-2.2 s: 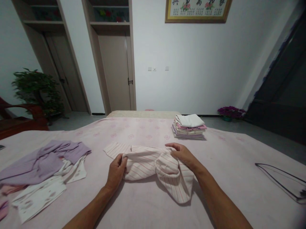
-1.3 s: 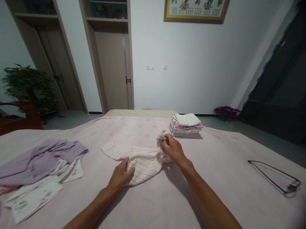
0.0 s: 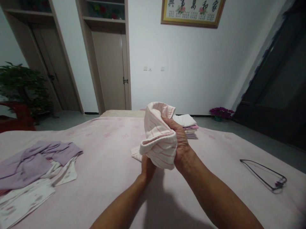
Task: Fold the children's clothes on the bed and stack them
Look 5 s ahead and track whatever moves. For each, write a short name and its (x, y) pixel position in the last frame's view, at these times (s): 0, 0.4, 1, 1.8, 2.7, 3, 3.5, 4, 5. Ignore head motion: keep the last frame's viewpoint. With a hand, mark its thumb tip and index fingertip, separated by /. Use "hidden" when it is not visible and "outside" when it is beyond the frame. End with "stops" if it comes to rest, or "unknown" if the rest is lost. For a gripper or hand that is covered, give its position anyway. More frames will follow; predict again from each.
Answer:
pink striped children's pants: hidden (168, 139) (154, 177) (159, 167) (158, 168) (158, 168) (158, 164) stops

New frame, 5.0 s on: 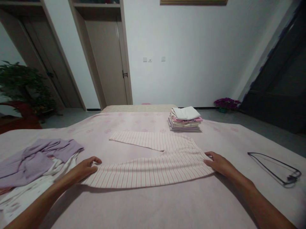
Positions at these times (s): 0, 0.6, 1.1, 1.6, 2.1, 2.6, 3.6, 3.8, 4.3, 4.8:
left hand: (96, 168)/(100, 164) (126, 141)/(127, 138) (132, 141)/(132, 140) (153, 155)/(152, 155) (158, 165)/(161, 157) (144, 184)/(147, 165) (114, 173)/(115, 160) (114, 173)/(114, 160) (113, 173)/(114, 161) (116, 169)/(115, 160)
right hand: (205, 161)/(203, 156) (189, 138)/(194, 139) (191, 136)/(195, 135) (175, 150)/(174, 144) (171, 157)/(170, 145) (173, 159)/(177, 148) (193, 158)/(198, 150) (194, 159)/(199, 151) (196, 160)/(199, 151) (194, 158)/(192, 150)

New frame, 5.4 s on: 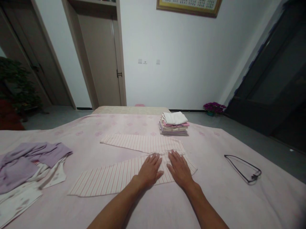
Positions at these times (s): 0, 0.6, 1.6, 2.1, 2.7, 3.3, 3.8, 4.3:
pink striped children's pants: (142, 160) (143, 161) (143, 158) (145, 160) (145, 161) (145, 160) (141, 164) (141, 169)
left hand: (164, 173)/(164, 160) (164, 175)/(164, 162) (160, 186)/(163, 169) (136, 167)/(141, 168) (111, 137)/(113, 134) (110, 138)/(110, 136) (96, 146)/(94, 144) (80, 182)/(80, 179)
right hand: (171, 164)/(170, 154) (188, 157)/(192, 152) (164, 150)/(163, 144) (171, 146)/(172, 140) (172, 145)/(171, 141) (179, 141)/(176, 139) (186, 144)/(182, 142) (193, 163)/(189, 162)

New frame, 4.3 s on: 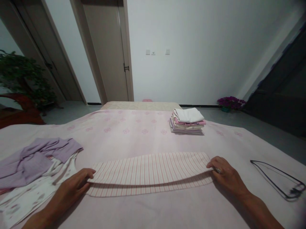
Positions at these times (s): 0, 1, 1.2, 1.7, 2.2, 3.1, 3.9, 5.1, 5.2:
pink striped children's pants: (153, 172) (153, 174) (152, 172) (152, 154) (154, 154) (154, 154) (154, 155) (158, 156) (158, 157)
left hand: (90, 181)/(90, 178) (93, 174)/(86, 179) (94, 165)/(88, 169) (107, 149)/(107, 143) (130, 162)/(131, 164) (129, 166)/(130, 167) (137, 172)/(141, 169) (158, 141)/(155, 144) (160, 140)/(155, 145)
right hand: (214, 169)/(209, 168) (201, 161)/(204, 161) (201, 157)/(202, 155) (196, 151)/(196, 146) (180, 162)/(179, 165) (185, 166)/(182, 167) (205, 155)/(205, 149) (189, 155)/(186, 148) (189, 155)/(186, 149)

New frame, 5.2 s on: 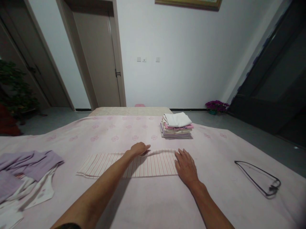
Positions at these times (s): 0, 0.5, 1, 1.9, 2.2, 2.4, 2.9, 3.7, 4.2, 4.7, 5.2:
pink striped children's pants: (147, 164) (147, 164) (149, 164) (147, 162) (144, 162) (143, 162) stops
right hand: (178, 160)/(175, 154) (178, 160)/(175, 154) (179, 161)/(175, 154) (177, 162)/(175, 153) (177, 162)/(176, 153) (177, 162)/(176, 153) (177, 162)/(176, 153) (177, 162)/(175, 154) (177, 161)/(175, 155) (186, 159)/(189, 152) (190, 156)/(193, 152)

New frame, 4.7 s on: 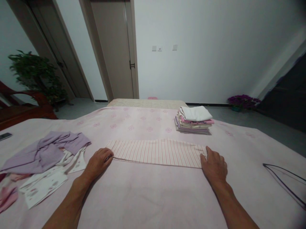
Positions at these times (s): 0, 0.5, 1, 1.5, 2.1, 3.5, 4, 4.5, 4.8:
left hand: (112, 157)/(112, 158) (109, 160)/(111, 160) (120, 157)/(124, 158) (142, 161)/(147, 151) (123, 163)/(126, 151) (133, 160)/(132, 163) (132, 161)/(133, 163) (132, 164)/(133, 165) (135, 155)/(134, 160)
right hand: (204, 154)/(207, 148) (209, 152)/(213, 148) (212, 153)/(209, 152) (202, 153)/(200, 145) (187, 156)/(186, 148) (148, 162)/(149, 165) (149, 163)/(149, 165) (147, 166)/(146, 167) (147, 167)/(144, 167)

